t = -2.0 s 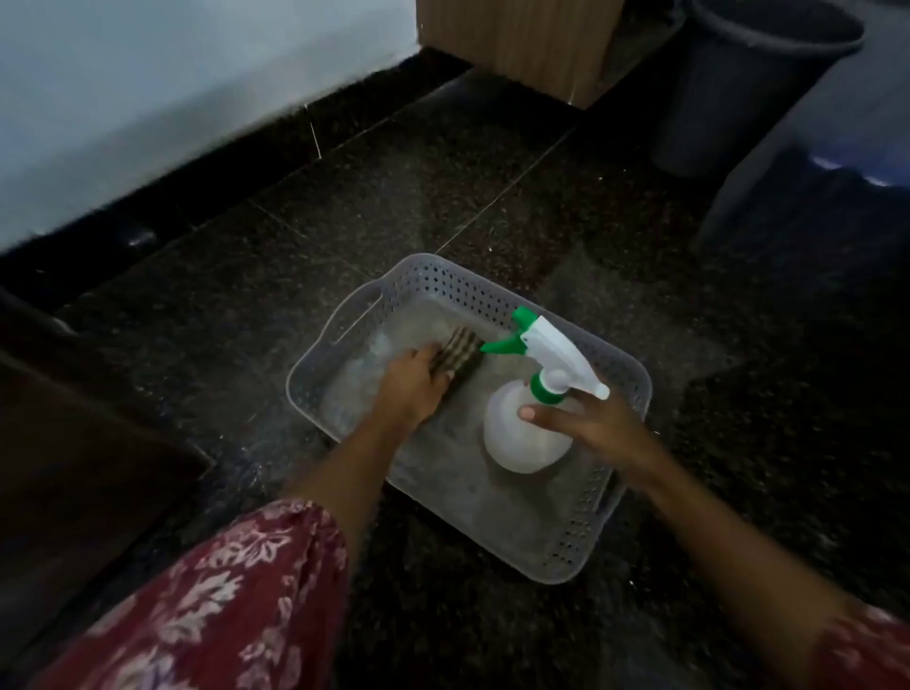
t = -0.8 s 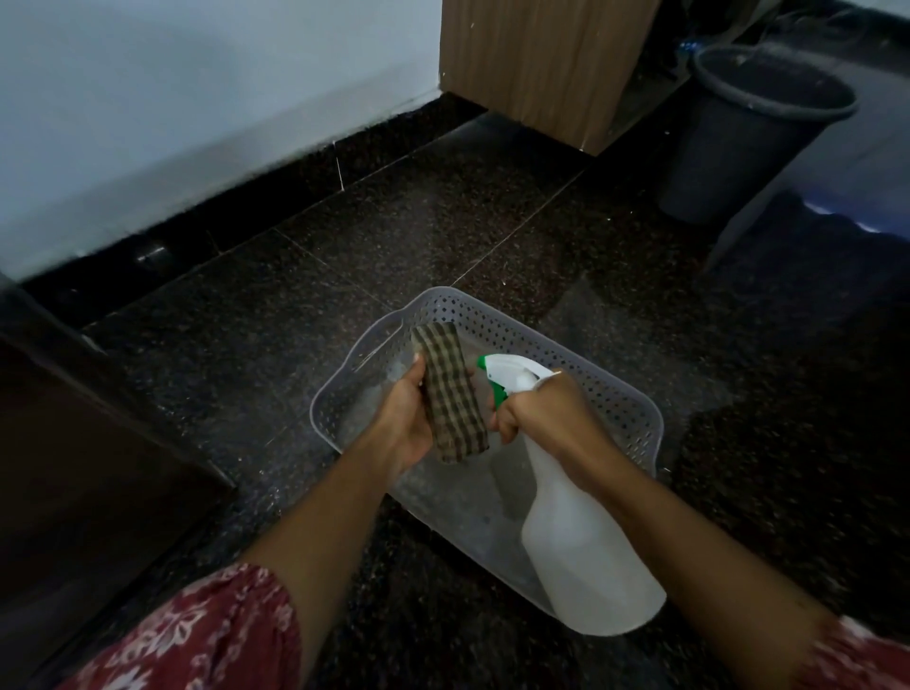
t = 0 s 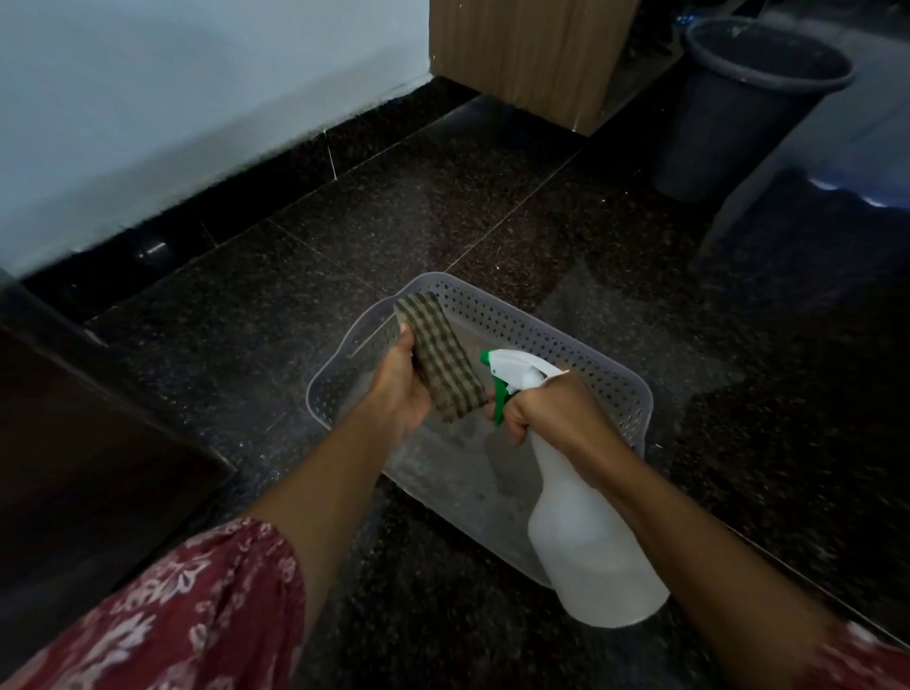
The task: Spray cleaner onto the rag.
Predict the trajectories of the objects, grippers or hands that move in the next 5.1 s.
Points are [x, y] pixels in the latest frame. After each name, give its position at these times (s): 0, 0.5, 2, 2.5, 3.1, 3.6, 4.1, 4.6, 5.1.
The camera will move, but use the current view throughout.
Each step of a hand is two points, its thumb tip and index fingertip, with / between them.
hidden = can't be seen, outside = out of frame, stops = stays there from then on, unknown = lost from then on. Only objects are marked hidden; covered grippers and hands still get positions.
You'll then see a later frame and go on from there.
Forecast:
green checkered rag: [442, 357] [448, 359] [449, 354] [450, 352] [461, 360] [457, 353] [453, 365] [452, 371] [403, 266]
white spray bottle with green nozzle: [576, 501] [580, 488] [598, 493] [595, 485] [594, 469] [580, 456] [550, 417] [541, 439] [541, 439]
left hand: [410, 322]/[446, 338] [422, 326]/[463, 344] [418, 318]/[458, 334] [420, 315]/[458, 333] [437, 321]/[476, 335] [430, 312]/[467, 326] [430, 328]/[461, 341] [423, 334]/[456, 346] [328, 189]/[417, 219]
right hand: [494, 442]/[489, 395] [503, 425]/[481, 387] [503, 443]/[492, 380] [504, 435]/[495, 384] [516, 403]/[507, 370] [509, 393]/[502, 348] [507, 378]/[525, 333] [546, 457]/[576, 378] [436, 162]/[409, 213]

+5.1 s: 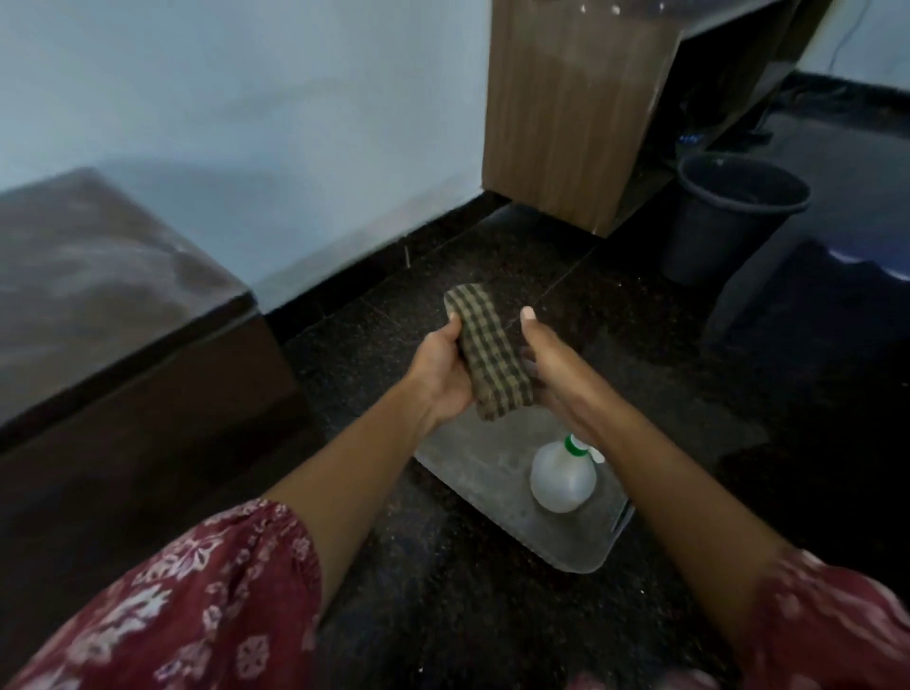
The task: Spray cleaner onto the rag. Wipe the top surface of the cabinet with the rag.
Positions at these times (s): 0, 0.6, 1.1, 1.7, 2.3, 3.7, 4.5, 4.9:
green checkered rag: [488, 351] outside hidden hidden outside hidden outside hidden
left hand: [454, 314]/[495, 325] outside unknown
right hand: [513, 309]/[493, 325] outside unknown

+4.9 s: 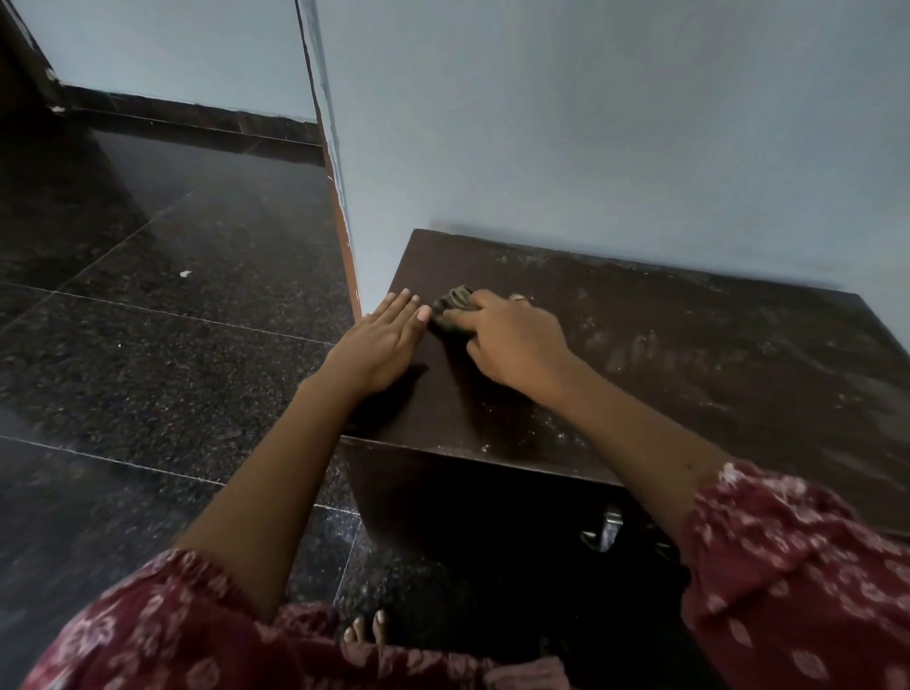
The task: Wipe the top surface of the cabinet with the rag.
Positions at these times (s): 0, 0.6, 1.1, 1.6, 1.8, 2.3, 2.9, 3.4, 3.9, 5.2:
green checkered rag: [455, 309] [492, 424] [475, 302] [499, 247] [506, 281] [522, 408] [542, 360] [525, 240] [551, 308] [586, 293]
left hand: [425, 313]/[418, 293] [445, 324]/[434, 305] [451, 321]/[439, 297] [458, 331]/[439, 296] [461, 336]/[437, 296] [471, 341]/[454, 306] [489, 333]/[474, 296] [492, 326]/[480, 287] [502, 334]/[494, 297] [579, 438]/[551, 323]
right hand: [472, 330]/[438, 302] [551, 503]/[501, 461] [497, 305]/[468, 290] [510, 257]/[502, 250] [522, 296]/[499, 282] [550, 441]/[502, 399] [567, 366]/[526, 340] [541, 248]/[526, 243] [571, 330]/[540, 303] [608, 305]/[578, 291]

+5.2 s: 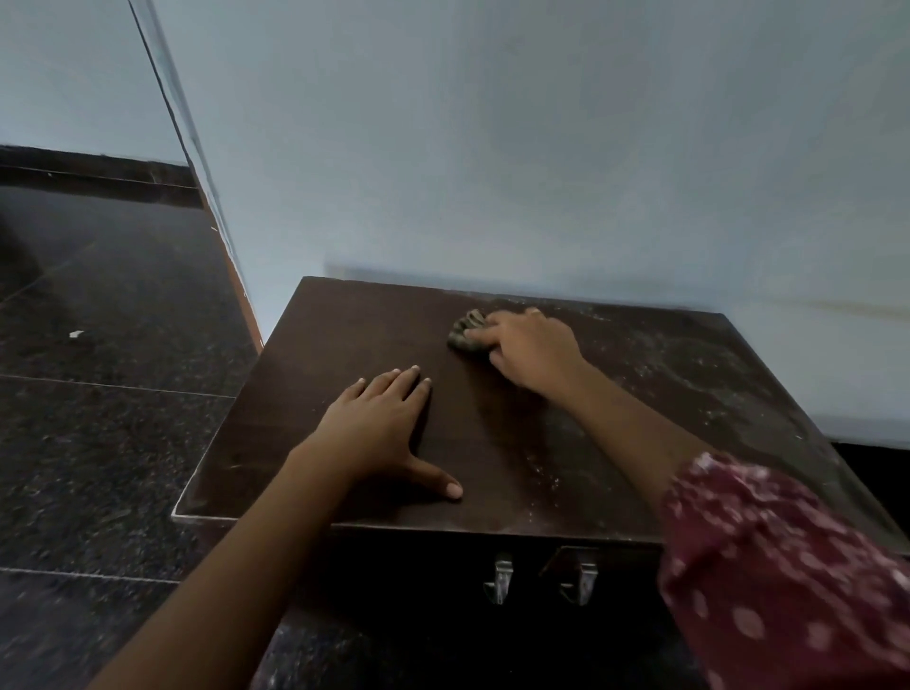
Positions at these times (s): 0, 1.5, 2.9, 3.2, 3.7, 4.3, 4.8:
green checkered rag: [471, 331] [571, 506] [562, 387] [608, 491] [608, 437] [554, 295] [617, 411]
left hand: [458, 485]/[433, 365] [507, 511]/[486, 381] [530, 500]/[482, 377] [563, 522]/[537, 389] [568, 492]/[528, 374] [568, 487]/[532, 368] [576, 487]/[539, 387]
right hand: [491, 342]/[464, 330] [602, 525]/[545, 482] [582, 413]/[548, 383] [637, 521]/[584, 475] [633, 447]/[588, 415] [569, 306]/[552, 296] [640, 439]/[602, 406]

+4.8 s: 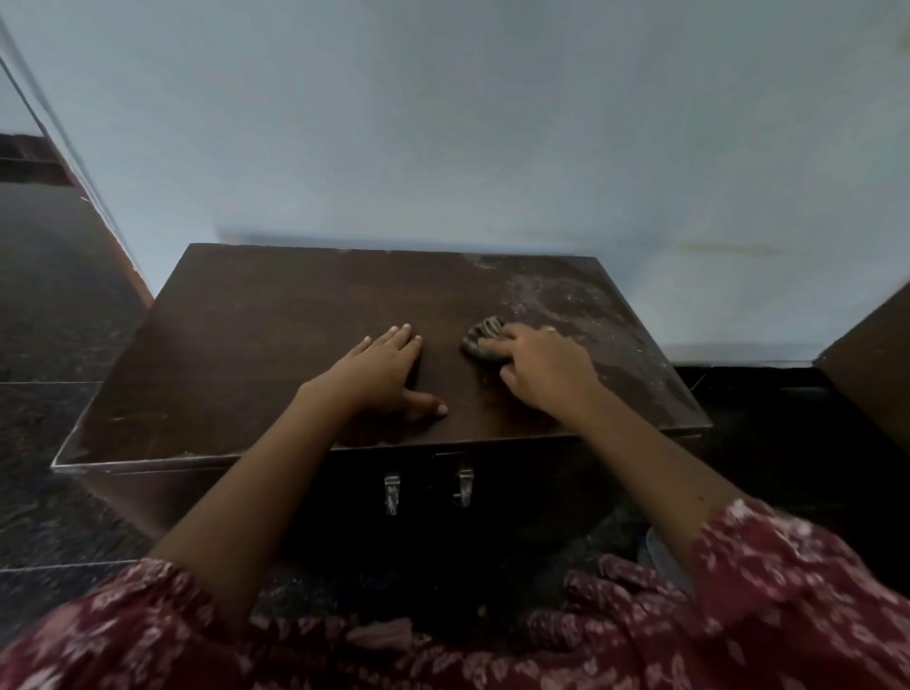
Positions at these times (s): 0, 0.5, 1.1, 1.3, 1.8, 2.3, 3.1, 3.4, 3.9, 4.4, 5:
green checkered rag: [485, 340] [532, 413] [481, 284] [473, 256] [512, 307] [561, 409] [509, 273] [517, 258] [560, 342] [608, 400] [556, 291]
left hand: [448, 405]/[421, 327] [477, 416]/[444, 324] [479, 411]/[447, 317] [479, 410]/[448, 316] [480, 410]/[445, 319] [508, 416]/[474, 331] [524, 410]/[489, 313] [524, 411]/[489, 316] [527, 405]/[494, 325] [554, 374]/[533, 332] [539, 300]/[544, 269]
right hand: [503, 361]/[474, 338] [562, 463]/[523, 426] [493, 290]/[477, 278] [482, 262]/[476, 258] [526, 323]/[502, 305] [583, 437]/[547, 395] [521, 278]/[508, 274] [527, 268]/[520, 264] [576, 365]/[548, 335] [630, 421]/[595, 383] [553, 308]/[538, 284]

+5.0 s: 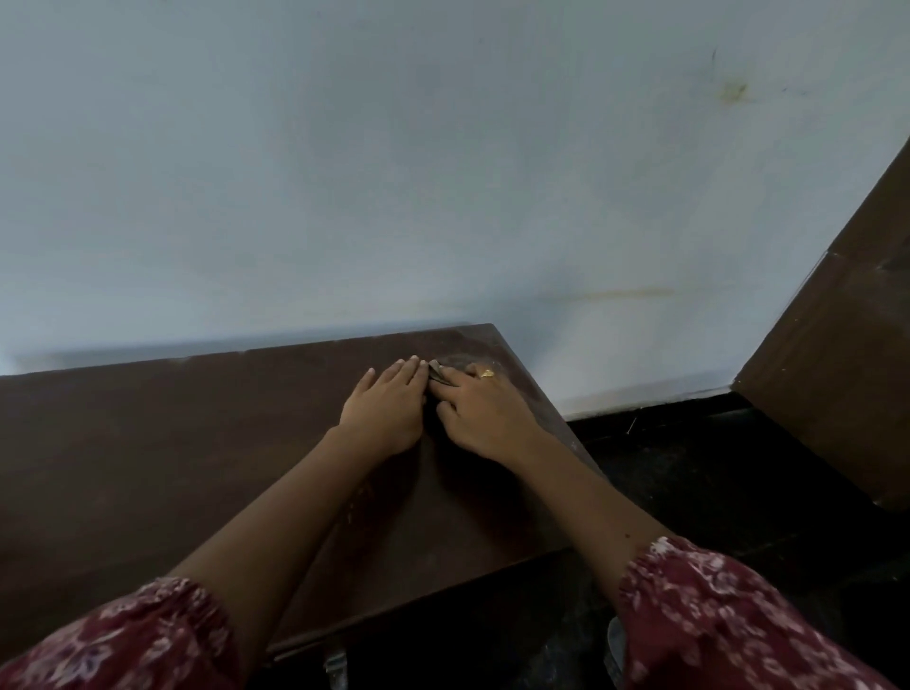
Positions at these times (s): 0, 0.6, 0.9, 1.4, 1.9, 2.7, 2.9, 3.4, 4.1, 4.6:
green checkered rag: [441, 377] [461, 319] [503, 353] [504, 403] [565, 412] [487, 427] [579, 453] [532, 384] [449, 321] [253, 332]
left hand: [421, 391]/[426, 351] [445, 340]/[460, 308] [488, 369]/[511, 337] [453, 422]/[482, 379] [523, 428]/[557, 392] [464, 451]/[482, 406] [557, 473]/[571, 423] [517, 401]/[517, 362] [437, 335]/[438, 306] [225, 362]/[236, 321]
right hand: [439, 399]/[421, 369] [460, 342]/[465, 311] [501, 375]/[517, 339] [478, 441]/[488, 389] [550, 454]/[559, 405] [481, 481]/[488, 421] [562, 496]/[570, 439] [522, 413]/[518, 371] [441, 336]/[441, 309] [237, 357]/[249, 323]

